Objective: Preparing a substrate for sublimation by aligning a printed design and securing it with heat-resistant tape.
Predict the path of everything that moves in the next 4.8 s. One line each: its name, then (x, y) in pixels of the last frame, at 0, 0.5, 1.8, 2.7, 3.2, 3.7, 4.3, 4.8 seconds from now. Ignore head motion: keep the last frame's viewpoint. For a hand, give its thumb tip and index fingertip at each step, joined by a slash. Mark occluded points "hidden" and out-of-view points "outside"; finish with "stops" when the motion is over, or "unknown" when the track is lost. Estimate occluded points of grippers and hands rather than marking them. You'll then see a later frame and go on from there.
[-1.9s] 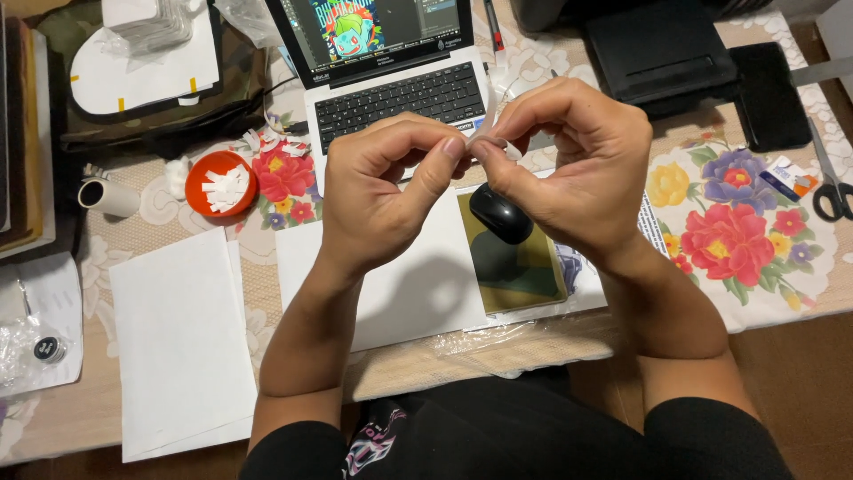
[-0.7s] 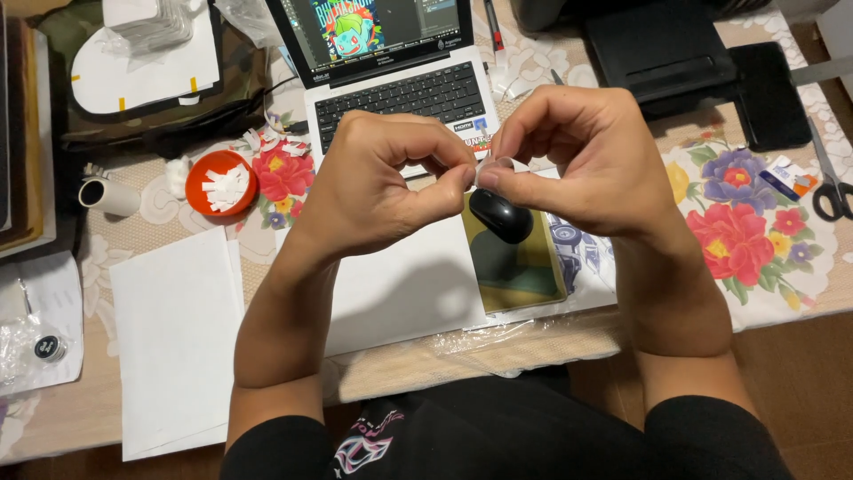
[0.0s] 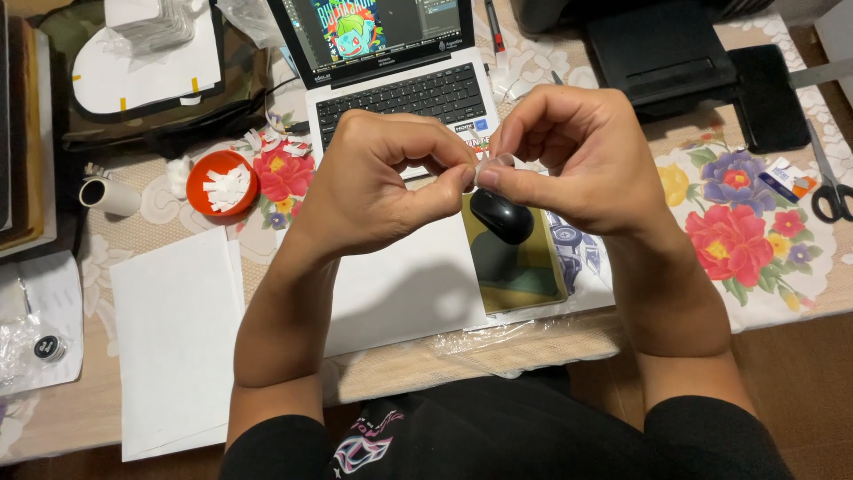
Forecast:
small translucent white tape strip: (489, 163) (496, 156) (492, 153) (484, 135) (477, 133) (495, 124) (500, 172) (495, 170)
left hand: (476, 170)/(473, 185) (486, 187)/(486, 176) (472, 167)/(474, 171) (471, 161)/(476, 156) (461, 159)/(464, 157) (469, 158)/(466, 163) (492, 184)/(489, 184) (479, 179)/(476, 180)
right hand: (475, 179)/(504, 156) (479, 170)/(512, 145) (479, 166)/(508, 138) (471, 152)/(514, 115) (469, 156)/(459, 120) (493, 120)/(464, 138) (545, 99)/(502, 165) (512, 127)/(489, 161)

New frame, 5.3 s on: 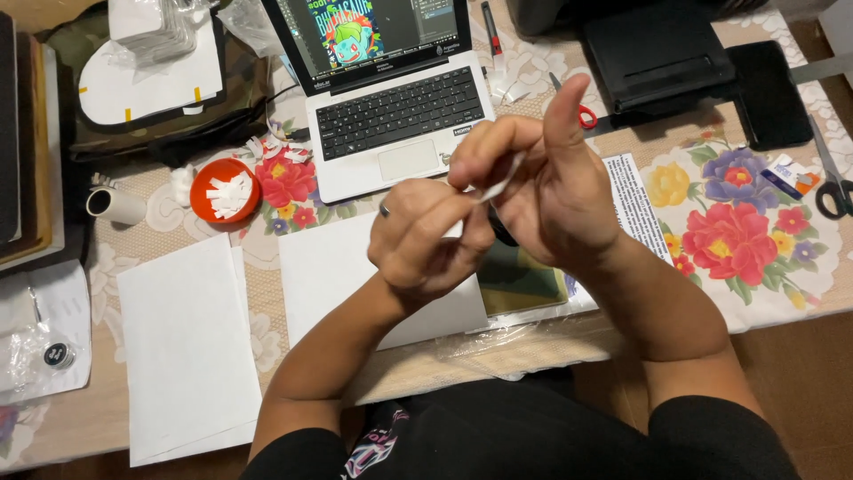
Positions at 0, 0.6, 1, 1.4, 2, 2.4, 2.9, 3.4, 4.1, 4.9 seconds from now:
small translucent white tape strip: (493, 189) (469, 147) (471, 159) (493, 163) (488, 175) (504, 155) (494, 183) (509, 153) (428, 152) hidden
left hand: (478, 208)/(473, 202) (466, 172)/(459, 157) (470, 174)/(462, 174) (474, 183)/(477, 184) (470, 194)/(476, 191) (472, 192)/(472, 193) (481, 195)/(478, 195) (436, 173)/(449, 185) (400, 172)/(404, 177) (265, 184)/(258, 182)
right hand: (586, 86)/(476, 175) (475, 148)/(473, 149) (483, 143)/(482, 151) (517, 126)/(490, 161) (503, 130)/(492, 174) (484, 155)/(484, 185) (517, 140)/(514, 175) (548, 93)/(516, 144) (626, 73)/(566, 122) (465, 137)/(478, 158)

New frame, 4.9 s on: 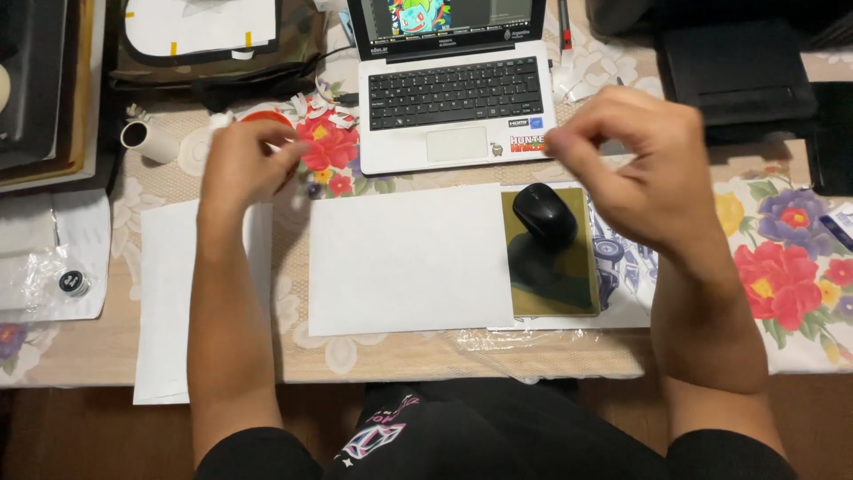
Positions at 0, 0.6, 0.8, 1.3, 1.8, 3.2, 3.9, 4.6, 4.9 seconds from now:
paper printed with wave and red creature: (408, 260) (408, 260) (413, 268) (422, 136) (448, 79) (439, 51) (472, 68) (460, 55) (469, 61)
left hand: (309, 145)/(301, 142) (411, 261)/(398, 200) (406, 254)/(394, 200) (317, 111)/(325, 88) (309, 51)/(306, 41) (448, 114)/(443, 165) (390, 97)/(405, 62) (411, 84)/(312, 36) (360, 85)/(334, 38)
right hand: (548, 131)/(555, 156) (503, 182)/(509, 163) (504, 182)/(507, 161) (560, 129)/(540, 99) (541, 135)/(541, 113) (518, 170)/(616, 44) (536, 112)/(573, 62) (534, 102)/(576, 35) (556, 73)/(583, 58)

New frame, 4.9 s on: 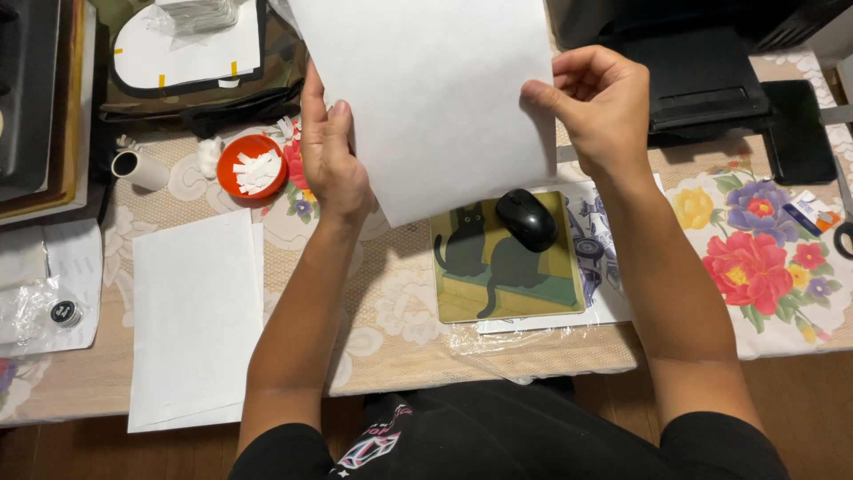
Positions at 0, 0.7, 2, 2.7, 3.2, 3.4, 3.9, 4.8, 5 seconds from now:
paper printed with wave and red creature: (437, 80) (441, 87) (427, 96) (427, 96) (419, 96) (411, 94) stops
left hand: (339, 107)/(313, 65) (366, 109)/(352, 75) (341, 93)/(332, 84) (340, 94)/(332, 81) (331, 91)/(325, 78) (324, 88)/(311, 72) (314, 86)/(300, 69) (325, 89)/(318, 72) (325, 88)/(311, 75)
right hand: (523, 87)/(546, 72) (520, 83)/(531, 63) (520, 105)/(508, 53) (522, 132)/(504, 64) (518, 129)/(510, 66) (503, 133)/(520, 80) (515, 148)/(504, 83) (513, 158)/(509, 93) (503, 143)/(519, 102)

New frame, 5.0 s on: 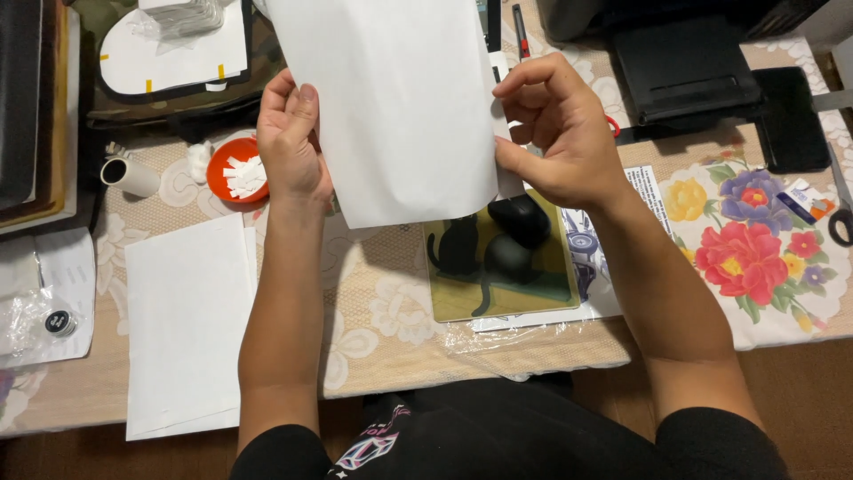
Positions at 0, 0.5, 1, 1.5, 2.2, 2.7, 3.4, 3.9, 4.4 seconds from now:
paper printed with wave and red creature: (395, 93) (433, 91) (614, 84) (469, 116) (407, 300) (432, 305) (396, 310) (380, 293) (341, 298)
glossy white sublimation panel: hidden hidden (387, 97) (360, 111) (363, 142) (351, 184) (296, 276) stops
left hand: (311, 88)/(297, 76) (343, 98)/(326, 92) (306, 96)/(303, 88) (366, 144)/(379, 137) (305, 236)/(314, 212) (298, 256)/(296, 238) (220, 259)/(197, 247) (281, 244)/(279, 214) (310, 235)/(294, 203)
right hand: (491, 139)/(505, 97) (509, 101)/(510, 109) (746, 16)/outside (435, 219)/(442, 207) (431, 275)/(455, 214) (515, 245)/(515, 226) (411, 254)/(409, 243) (521, 241)/(563, 193) (520, 244)/(546, 209)

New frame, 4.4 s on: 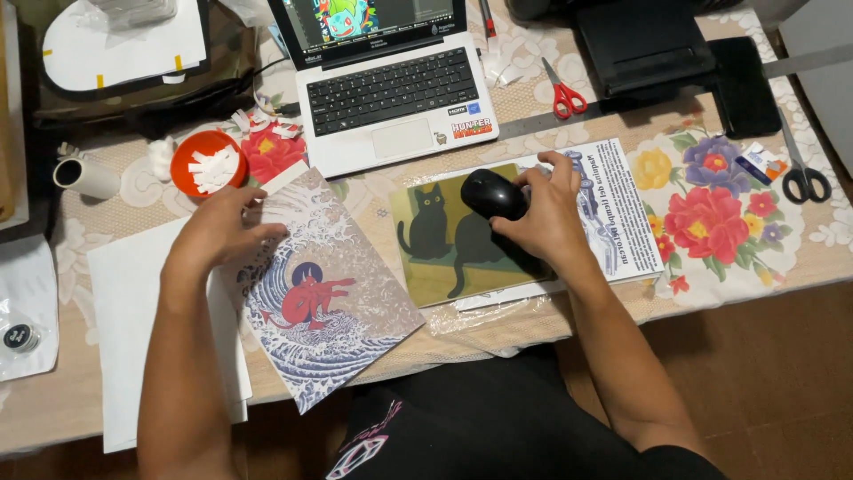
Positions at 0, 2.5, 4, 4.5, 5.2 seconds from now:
paper printed with wave and red creature: (320, 291) (269, 273) (306, 278) (304, 284) (280, 266)
black computer mouse: (494, 196) hidden (769, 228) stops
green mouse pad with black cats: (467, 237) hidden (755, 236) stops
left hand: (283, 229)/(264, 198) (199, 214)/(184, 203) (212, 270)/(208, 266) (223, 287)/(226, 258) (184, 284)/(182, 238)

